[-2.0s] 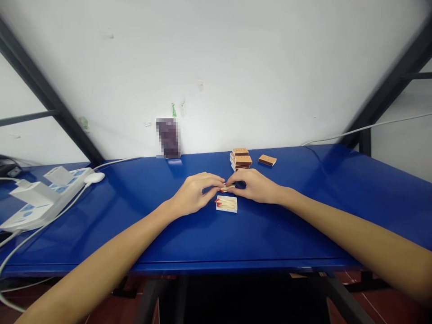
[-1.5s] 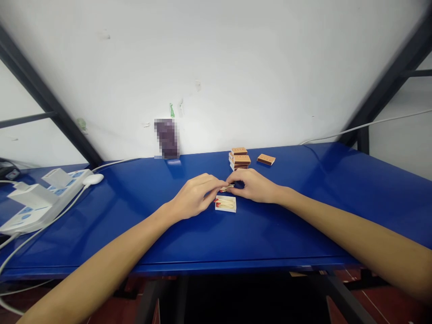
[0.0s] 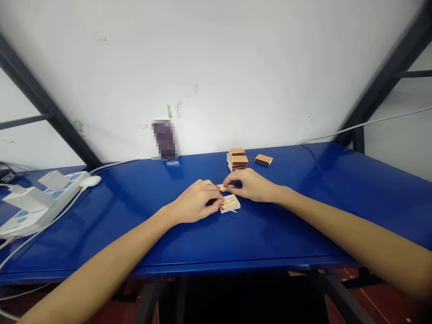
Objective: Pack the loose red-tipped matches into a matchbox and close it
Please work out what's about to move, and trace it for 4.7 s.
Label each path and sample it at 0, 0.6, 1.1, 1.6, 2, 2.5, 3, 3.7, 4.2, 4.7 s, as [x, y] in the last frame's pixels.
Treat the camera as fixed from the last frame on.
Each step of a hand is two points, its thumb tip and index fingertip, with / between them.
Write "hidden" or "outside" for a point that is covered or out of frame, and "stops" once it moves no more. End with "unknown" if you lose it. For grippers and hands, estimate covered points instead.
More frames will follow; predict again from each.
bunch of red-tipped matches: [225, 187] [228, 187] [226, 188] [229, 187] [229, 185] [229, 183] [229, 196] [226, 200] stops
left hand: [222, 201]/[223, 206] [221, 207]/[226, 203] [225, 210]/[229, 209] [227, 203]/[231, 202] [220, 204]/[227, 191] [219, 211]/[218, 201] [222, 212]/[213, 201] [225, 211]/[217, 201] [227, 212]/[218, 201] [222, 213]/[233, 194]
right hand: [226, 189]/[224, 190] [225, 190]/[220, 189] [226, 189]/[220, 189] [226, 189]/[221, 190] [227, 187]/[221, 188] [229, 181]/[223, 183] [229, 199]/[224, 201] [226, 201]/[220, 205] [225, 203]/[222, 206] [235, 184]/[231, 188]

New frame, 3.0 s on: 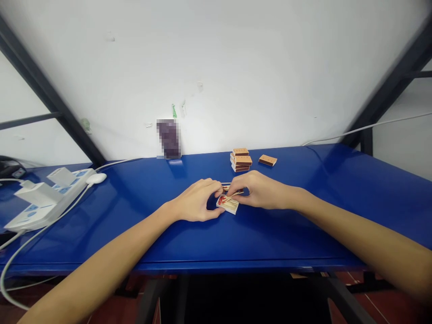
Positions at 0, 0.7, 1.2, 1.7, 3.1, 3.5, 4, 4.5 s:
left hand: [224, 211]/[215, 201] [227, 210]/[220, 201] [229, 212]/[221, 201] [225, 213]/[236, 194] [226, 213]/[231, 193] [227, 212]/[231, 189] [226, 208]/[227, 185] [228, 209]/[226, 189]
right hand: [232, 199]/[227, 201] [228, 201]/[223, 204] [228, 203]/[225, 205] [238, 184]/[234, 188] [232, 187]/[226, 190] [233, 187]/[226, 190] [228, 196]/[224, 199] [224, 195]/[220, 201]

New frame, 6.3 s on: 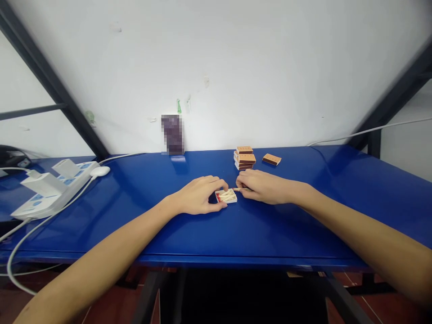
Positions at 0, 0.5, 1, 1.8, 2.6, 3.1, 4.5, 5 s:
orange matchbox sleeve: [271, 159] [271, 159] [271, 159] [271, 159] [271, 159] [271, 159] [269, 159] [260, 189]
left hand: [226, 205]/[227, 194] [228, 207]/[225, 184] [228, 206]/[212, 194] [227, 208]/[224, 191] [229, 204]/[218, 196] [223, 188]/[218, 193] [227, 204]/[233, 190] [223, 195]/[228, 181]
right hand: [240, 190]/[242, 193] [229, 189]/[236, 193] [227, 193]/[231, 196] [236, 197]/[233, 191] [230, 188]/[234, 191] [231, 191]/[232, 192] [267, 155]/[265, 146] [262, 195]/[251, 183]

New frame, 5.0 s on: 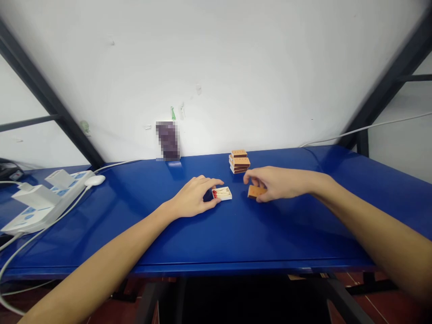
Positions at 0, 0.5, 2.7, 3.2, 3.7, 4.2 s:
orange matchbox sleeve: [257, 192] [238, 193] [276, 192] [270, 183] [221, 193] [221, 193]
right hand: [259, 198]/[248, 186] [237, 202]/[230, 191] [266, 189]/[268, 186] [262, 183]/[266, 179] [231, 200]/[218, 182] [227, 202]/[225, 190]

